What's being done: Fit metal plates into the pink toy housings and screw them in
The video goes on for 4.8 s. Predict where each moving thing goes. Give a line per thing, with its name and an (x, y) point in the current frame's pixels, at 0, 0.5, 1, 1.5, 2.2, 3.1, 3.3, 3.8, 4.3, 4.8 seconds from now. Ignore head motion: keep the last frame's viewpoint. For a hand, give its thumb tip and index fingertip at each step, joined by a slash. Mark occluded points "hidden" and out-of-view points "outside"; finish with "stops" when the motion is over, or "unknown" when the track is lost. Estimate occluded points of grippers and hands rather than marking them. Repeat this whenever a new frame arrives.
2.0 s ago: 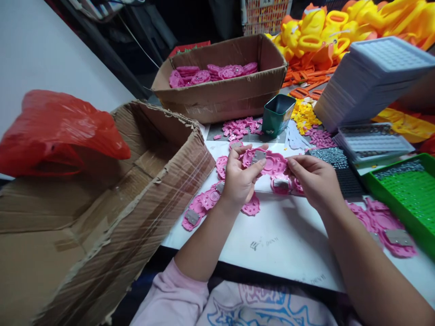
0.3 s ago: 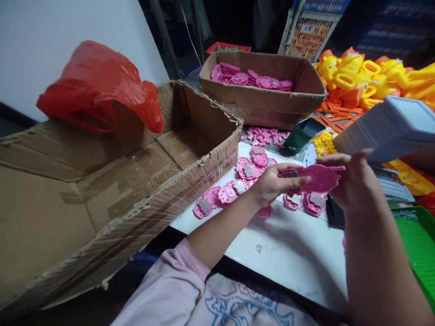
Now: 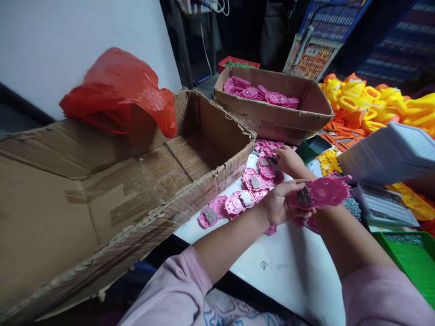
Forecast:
pink toy housing with metal plate: (322, 193) (308, 188) (306, 197) (315, 210) (314, 214) (310, 214) (308, 215) (313, 219) (304, 199) (304, 201)
left hand: (304, 185)/(311, 183) (318, 201)/(309, 182) (314, 187)/(308, 180) (326, 208)/(321, 190) (327, 201)/(321, 197) (334, 204)/(320, 204) (330, 200)/(318, 203) (327, 203)/(317, 207) (311, 186)/(306, 184) (294, 179)/(290, 172)
right hand: (273, 155)/(269, 153) (288, 157)/(285, 154) (332, 201)/(339, 197) (323, 204)/(330, 195) (317, 205)/(325, 198) (314, 211)/(322, 209) (313, 213)/(324, 205) (332, 215)/(332, 208) (338, 214)/(341, 197) (298, 213)/(298, 199)

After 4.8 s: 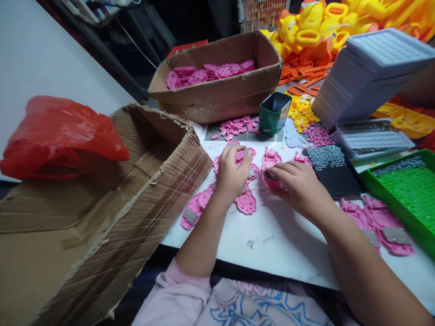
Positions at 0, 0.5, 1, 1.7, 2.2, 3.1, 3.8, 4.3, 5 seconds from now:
pink toy housing with metal plate: (241, 158) (241, 158) (233, 165) (227, 149) (226, 168) (239, 173) (243, 176) (226, 173) (220, 165)
left hand: (251, 154)/(249, 148) (258, 179)/(248, 164) (260, 172)/(251, 164) (228, 144)/(235, 146) (201, 141)/(237, 146) (239, 165)/(244, 154) (248, 167)/(254, 153) (254, 177)/(266, 146) (227, 161)/(247, 138)

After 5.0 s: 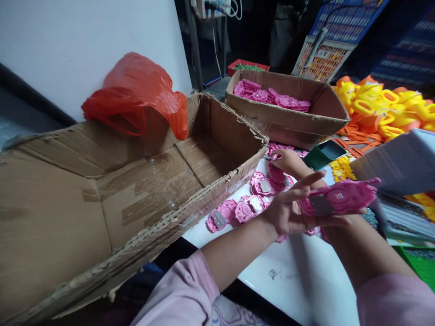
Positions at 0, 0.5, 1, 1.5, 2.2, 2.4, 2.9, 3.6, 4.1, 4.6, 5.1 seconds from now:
pink toy housing with metal plate: (338, 198) (352, 204) (389, 238) (385, 234) (389, 234) (393, 238) (383, 234) (382, 237) (384, 241) (369, 226) (402, 252)
left hand: (310, 189)/(327, 175) (312, 180)/(331, 175) (337, 215)/(344, 202) (337, 214)/(342, 201) (338, 215)/(343, 200) (343, 218)/(348, 204) (343, 209)/(335, 212) (346, 208)/(331, 211) (339, 209)/(325, 213) (335, 197)/(321, 197) (350, 218)/(333, 209)
right hand: (273, 161)/(271, 157) (351, 194)/(341, 186) (362, 216)/(358, 204) (350, 214)/(351, 204) (351, 219)/(358, 208) (352, 221)/(360, 210) (336, 225)/(344, 216) (334, 223)/(342, 212) (357, 227)/(352, 215) (400, 219)/(391, 221) (343, 241)/(346, 229)

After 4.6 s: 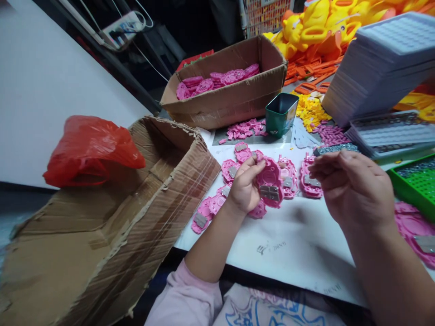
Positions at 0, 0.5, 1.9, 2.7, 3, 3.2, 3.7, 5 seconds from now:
pink toy housing with metal plate: (268, 182) (278, 186) (396, 224) (419, 233) stops
pink toy housing with metal plate: (257, 209) hidden (254, 203) (265, 181) (255, 179) (261, 181) (278, 189) (286, 186)
left hand: (268, 160)/(265, 163) (290, 173)/(278, 170) (259, 203)/(264, 190) (271, 184)/(262, 186) (270, 162)/(263, 164) (276, 164)/(270, 164) (291, 184)/(295, 178) (285, 189)/(291, 189)
right hand: (336, 152)/(329, 158) (287, 199)/(288, 186) (372, 245)/(385, 223) unknown

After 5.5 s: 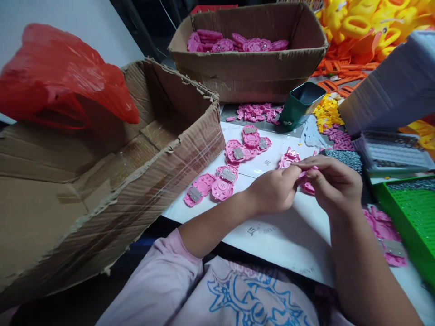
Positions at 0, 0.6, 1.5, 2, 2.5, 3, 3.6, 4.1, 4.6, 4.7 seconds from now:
pink toy housing with metal plate: (307, 177) (305, 188) (283, 184) (290, 174) (295, 174) (294, 174) (291, 173) (287, 178) (279, 173) (279, 175)
left hand: (291, 185)/(304, 180) (320, 194)/(327, 189) (289, 158)/(312, 176) (287, 151)/(300, 156) (295, 157)/(307, 159) (297, 155)/(306, 160) (296, 155)/(299, 164) (292, 151)/(292, 161) (282, 143)/(289, 157) (283, 143)/(291, 156)
right hand: (306, 171)/(300, 167) (282, 126)/(275, 127) unknown

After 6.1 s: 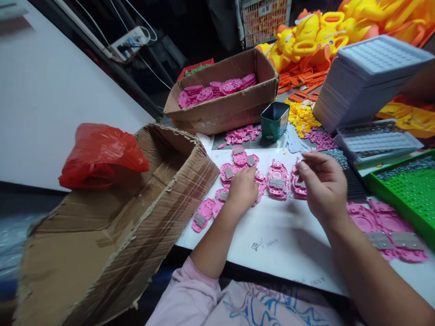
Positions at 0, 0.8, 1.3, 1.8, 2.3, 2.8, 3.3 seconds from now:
pink toy housing with metal plate: (222, 201) (217, 201) (216, 186) (235, 173) (256, 191) (227, 203) (222, 222)
left hand: (254, 181)/(257, 172) (230, 207)/(219, 192) (236, 193)/(216, 183) (251, 176)/(237, 170) (268, 194)/(258, 184) (238, 206)/(232, 198) (239, 229)/(228, 225)
right hand: (299, 167)/(301, 158) (328, 165)/(327, 153) (312, 141)/(316, 143) (309, 142)/(315, 142) (315, 187)/(316, 179) (270, 203)/(271, 200) (262, 212)/(262, 213)

